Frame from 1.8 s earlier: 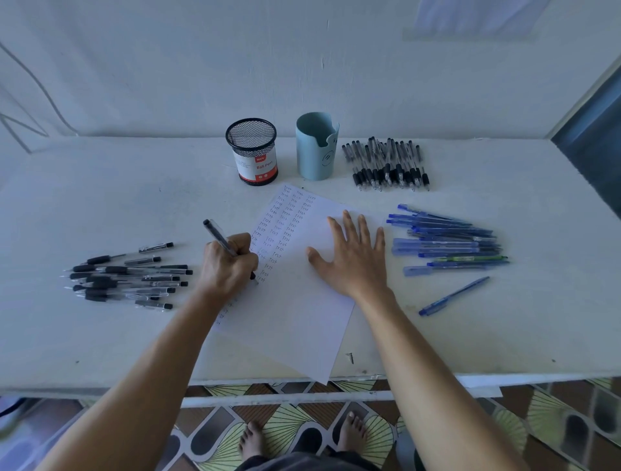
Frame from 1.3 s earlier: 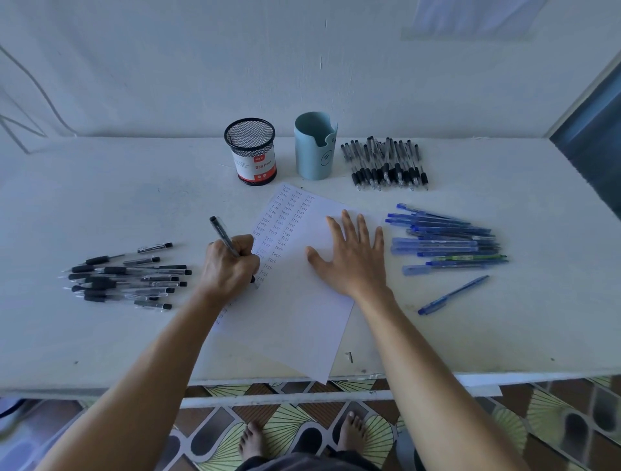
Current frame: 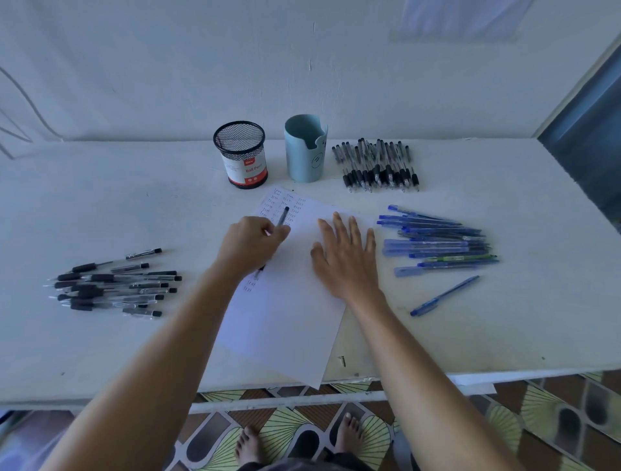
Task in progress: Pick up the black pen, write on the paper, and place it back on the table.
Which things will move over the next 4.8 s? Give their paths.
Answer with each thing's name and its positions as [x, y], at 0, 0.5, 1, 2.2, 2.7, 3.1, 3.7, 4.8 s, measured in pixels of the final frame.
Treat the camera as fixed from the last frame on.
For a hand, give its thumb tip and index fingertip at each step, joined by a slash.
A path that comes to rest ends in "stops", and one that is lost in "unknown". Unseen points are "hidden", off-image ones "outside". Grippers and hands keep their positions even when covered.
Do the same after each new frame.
clear pen with black grip: [272, 242] [311, 240] [318, 253] [407, 162] [409, 164] [412, 166] hidden hidden
clear pen with black grip: [115, 260] [115, 260] [115, 260] [115, 260] [115, 260] [115, 260] [118, 259] [221, 244]
left hand: [287, 224]/[277, 240] [278, 206]/[279, 195] [286, 217]/[284, 197] [287, 218]/[285, 199] [288, 217]/[285, 199] [280, 214]/[276, 199] [156, 254]/[149, 249] [237, 216]/[247, 200]
right hand: [318, 243]/[325, 216] [313, 236]/[316, 214] [317, 242]/[324, 213] [407, 162]/[406, 150] [388, 162]/[392, 151] [305, 231]/[306, 216] [297, 247]/[304, 217] [301, 257]/[298, 229]

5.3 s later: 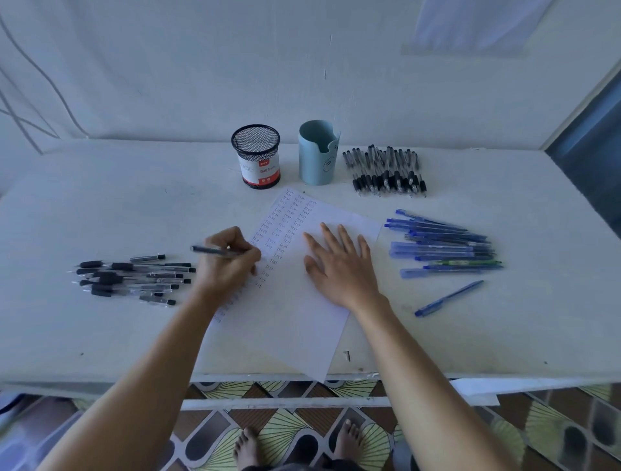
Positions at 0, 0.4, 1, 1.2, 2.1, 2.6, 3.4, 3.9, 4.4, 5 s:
clear pen with black grip: [225, 253] [227, 253] [230, 253] [230, 255] [246, 246] [297, 241] [342, 224] [365, 158] [370, 164] hidden
left hand: [259, 255]/[245, 260] [242, 267]/[230, 265] [244, 268]/[235, 266] [246, 269]/[233, 265] [246, 213]/[259, 235] [305, 233]/[295, 232] [298, 219]/[296, 198] [298, 219]/[297, 201] [298, 219]/[296, 201] [253, 219]/[263, 207]
right hand: [309, 255]/[308, 230] [309, 255]/[307, 229] [309, 255]/[307, 229] [309, 255]/[307, 229] [329, 250]/[341, 226] [336, 248]/[342, 225] [341, 220]/[344, 223] [373, 170]/[365, 174] [354, 172]/[359, 163] [297, 247]/[305, 220]

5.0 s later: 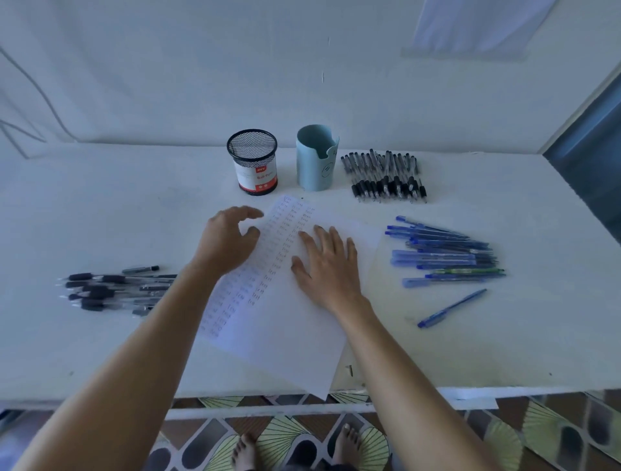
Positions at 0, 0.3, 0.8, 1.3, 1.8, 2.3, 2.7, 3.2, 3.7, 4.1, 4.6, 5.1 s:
clear pen with black grip: [144, 280] [152, 271] [169, 256] [249, 277] [215, 253] [224, 281] [214, 273] [219, 274] [223, 276] [226, 277] [228, 264] [256, 268]
left hand: [251, 228]/[261, 216] [199, 269]/[199, 253] [189, 238]/[192, 234] [233, 231]/[247, 224] [197, 234]/[235, 223] [261, 276]/[250, 273] [239, 290]/[219, 289] [238, 292]/[222, 286] [242, 293]/[225, 288] [243, 294]/[229, 290] [234, 238]/[236, 250] [263, 248]/[269, 263]
right hand: [296, 256]/[304, 228] [297, 257]/[304, 229] [296, 262]/[304, 229] [296, 266]/[305, 230] [296, 266]/[307, 231] [295, 267]/[307, 231] [297, 266]/[307, 231] [296, 267]/[307, 231] [296, 266]/[307, 231] [296, 266]/[306, 230] [306, 264]/[317, 229] [327, 258]/[338, 231]

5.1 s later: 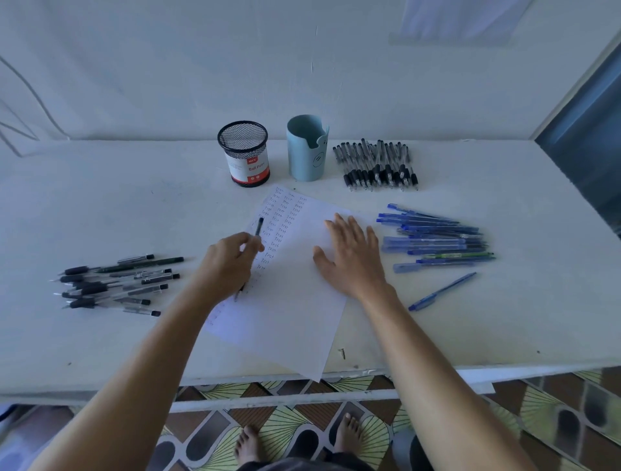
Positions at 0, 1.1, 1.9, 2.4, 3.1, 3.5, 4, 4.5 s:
clear pen with black grip: [249, 257] [323, 230] [399, 160] hidden hidden hidden hidden hidden
dark green pen: [138, 265] [138, 265] [138, 265] [138, 265] [149, 253] [156, 246] [213, 232] [215, 250]
white sheet of paper with writing: [280, 280] [280, 280] [280, 280] [280, 280] [280, 280] [280, 280] [283, 277] [285, 264]
left hand: [255, 237]/[262, 252] [281, 215]/[282, 195] [282, 216]/[282, 198] [283, 216]/[284, 198] [194, 252]/[190, 236] [184, 235]/[182, 228] [239, 228]/[215, 226] [244, 248]/[231, 253]
right hand: [319, 246]/[330, 220] [322, 221]/[325, 227] [394, 159]/[388, 158] [343, 177]/[336, 173] [289, 250]/[297, 219] [288, 257]/[304, 223] [289, 251]/[302, 220] [287, 237]/[300, 208]

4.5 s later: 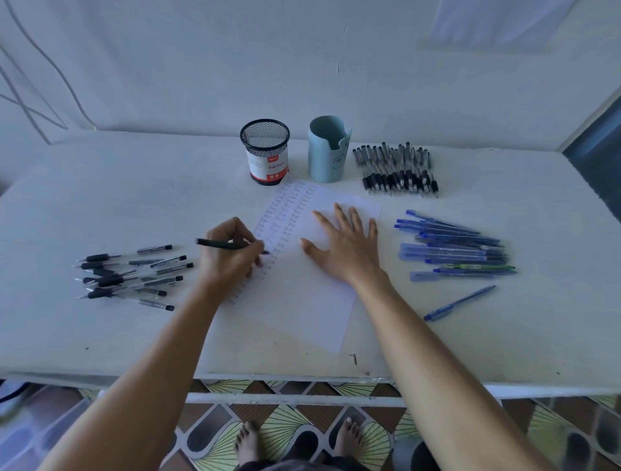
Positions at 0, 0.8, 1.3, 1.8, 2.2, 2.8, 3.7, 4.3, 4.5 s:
dark green pen: [233, 247] [228, 249] [233, 250] [215, 246] [238, 227] [439, 329] outside hidden hidden
left hand: [260, 246]/[248, 251] [245, 263]/[231, 259] [249, 264]/[235, 259] [239, 248]/[231, 247] [261, 227]/[263, 220] [454, 329]/[424, 341] outside outside outside/[446, 460]
right hand: [303, 238]/[318, 209] [304, 238]/[318, 209] [304, 238]/[317, 210] [303, 238]/[317, 209] [306, 236]/[317, 213] [493, 310]/[489, 289] outside outside/[472, 464] outside/[481, 463]

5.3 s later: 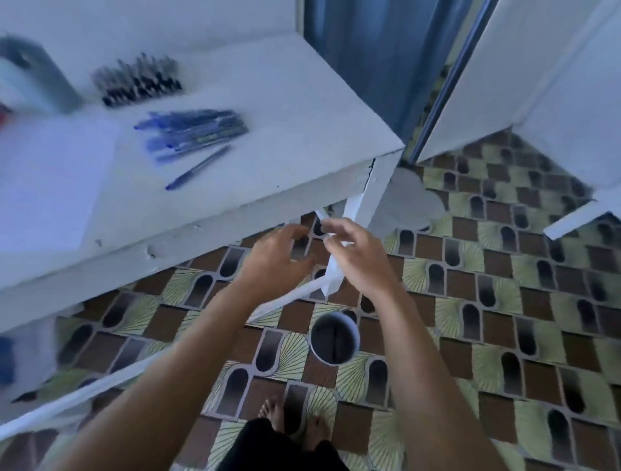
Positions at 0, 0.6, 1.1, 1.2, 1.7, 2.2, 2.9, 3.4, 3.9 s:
left hand: [313, 254]/[308, 230] outside/[3, 186] outside outside outside outside outside outside outside
right hand: [324, 236]/[317, 222] [21, 186]/[17, 172] outside outside outside outside [48, 172]/[57, 145] stops

